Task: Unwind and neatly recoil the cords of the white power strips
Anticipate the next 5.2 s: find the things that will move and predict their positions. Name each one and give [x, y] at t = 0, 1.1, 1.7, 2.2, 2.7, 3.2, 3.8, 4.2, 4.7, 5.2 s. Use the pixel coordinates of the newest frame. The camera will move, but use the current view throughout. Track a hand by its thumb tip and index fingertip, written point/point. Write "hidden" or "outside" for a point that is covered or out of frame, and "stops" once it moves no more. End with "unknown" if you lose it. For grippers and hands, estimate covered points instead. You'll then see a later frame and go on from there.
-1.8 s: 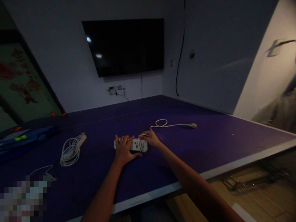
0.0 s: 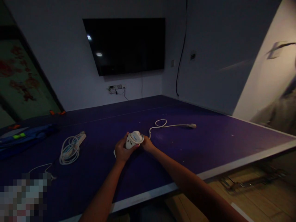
white power strip with cord and plug: [129, 143] [113, 141] [118, 144] [123, 146] [125, 148] [131, 150] [134, 151] [135, 150] [132, 146] [126, 141]
left hand: [137, 145]/[128, 133] [120, 135]/[112, 139] [126, 139]/[117, 136] [137, 149]/[127, 137] [138, 151]/[130, 140] [143, 161]/[136, 144] [147, 164]/[140, 144] [147, 162]/[140, 140] [142, 152]/[132, 135] [134, 142]/[123, 132]
right hand: [135, 141]/[133, 139] [133, 145]/[133, 145] [134, 144]/[135, 144] [136, 143]/[138, 140] [137, 141]/[143, 137] [137, 144]/[142, 142] stops

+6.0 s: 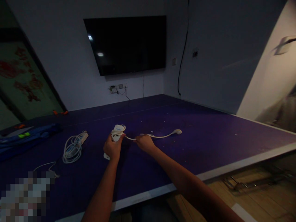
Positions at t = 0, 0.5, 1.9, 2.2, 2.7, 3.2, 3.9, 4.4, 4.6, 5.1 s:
white power strip with cord and plug: [115, 139] [116, 140] [125, 144] [125, 144] [113, 141] [123, 145] [136, 150] stops
left hand: [123, 135]/[112, 134] [125, 136]/[112, 133] [138, 146]/[127, 134] [137, 147]/[128, 135] [123, 138]/[111, 135] [134, 146]/[125, 135] [147, 162]/[142, 142] [149, 167]/[144, 143] [149, 168]/[144, 143] [149, 169]/[143, 147]
right hand: [135, 141]/[137, 142] [130, 148]/[133, 147] [136, 141]/[139, 139] [137, 141]/[142, 135] [143, 141]/[145, 142] [151, 131]/[152, 133] [150, 127]/[150, 126] [146, 130]/[146, 129] [145, 132]/[145, 131] [143, 134]/[143, 135]

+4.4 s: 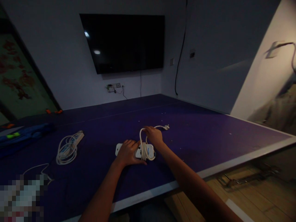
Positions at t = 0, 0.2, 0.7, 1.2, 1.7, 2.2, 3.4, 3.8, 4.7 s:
white power strip with cord and plug: [135, 150] [136, 151] [135, 151] [135, 149] [131, 145] [125, 140] [112, 138] [114, 137] [117, 141]
left hand: [147, 167]/[142, 143] [147, 168]/[142, 143] [147, 169]/[141, 146] [147, 162]/[138, 139] [143, 152]/[130, 131] [134, 141]/[121, 131] [117, 133]/[105, 132] [118, 133]/[108, 131] [122, 136]/[115, 130]
right hand: [144, 130]/[144, 129] [143, 131]/[143, 131] [140, 133]/[141, 134] [141, 132]/[142, 134] [141, 136]/[140, 135] unknown

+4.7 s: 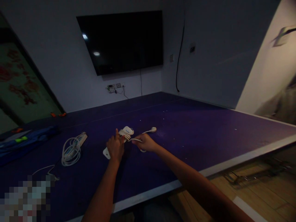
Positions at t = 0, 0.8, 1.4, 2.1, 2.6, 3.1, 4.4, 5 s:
white power strip with cord and plug: [119, 141] [130, 146] [134, 148] [140, 147] [138, 145] [132, 139] [121, 139] [123, 141]
left hand: [123, 136]/[116, 131] [142, 149]/[135, 135] [146, 154]/[140, 137] [150, 158]/[141, 134] [146, 152]/[136, 136] [135, 142]/[127, 133] [128, 135]/[117, 134] [132, 138]/[119, 132]
right hand: [132, 142]/[135, 147] [137, 143]/[139, 140] [138, 142]/[140, 137] [141, 136]/[141, 139] unknown

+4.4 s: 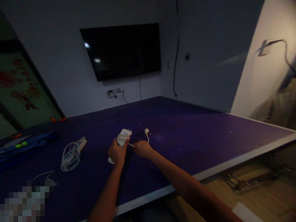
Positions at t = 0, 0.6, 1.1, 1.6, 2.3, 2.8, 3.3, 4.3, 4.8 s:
white power strip with cord and plug: [121, 143] [122, 145] [126, 148] [127, 148] [130, 149] [137, 153] [135, 146] [122, 140] [129, 140]
left hand: [127, 139]/[116, 139] [131, 142]/[119, 137] [138, 150]/[127, 138] [138, 150]/[129, 139] [140, 154]/[133, 140] [148, 164]/[138, 138] [143, 153]/[130, 136] [120, 140]/[118, 135] [127, 139]/[127, 137]
right hand: [134, 148]/[135, 149] [135, 145]/[135, 145] [136, 146]/[138, 145] [137, 144]/[140, 141] [141, 135]/[141, 136] [140, 138]/[140, 139] unknown

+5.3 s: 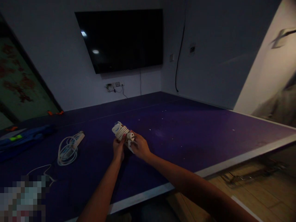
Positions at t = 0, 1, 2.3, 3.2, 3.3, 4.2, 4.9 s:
white power strip with cord and plug: [125, 136] [166, 123] [168, 124] stops
left hand: [125, 135]/[123, 134] [128, 136]/[130, 135] [130, 137]/[132, 137] [131, 138]/[133, 139] [132, 138]/[133, 139] [132, 139]/[133, 141] [123, 136]/[124, 137]
right hand: [131, 146]/[128, 134] [162, 127]/[167, 120] [165, 126]/[172, 121] [166, 129]/[171, 122] [166, 128]/[171, 122] [165, 126]/[170, 121] [130, 141]/[136, 144]

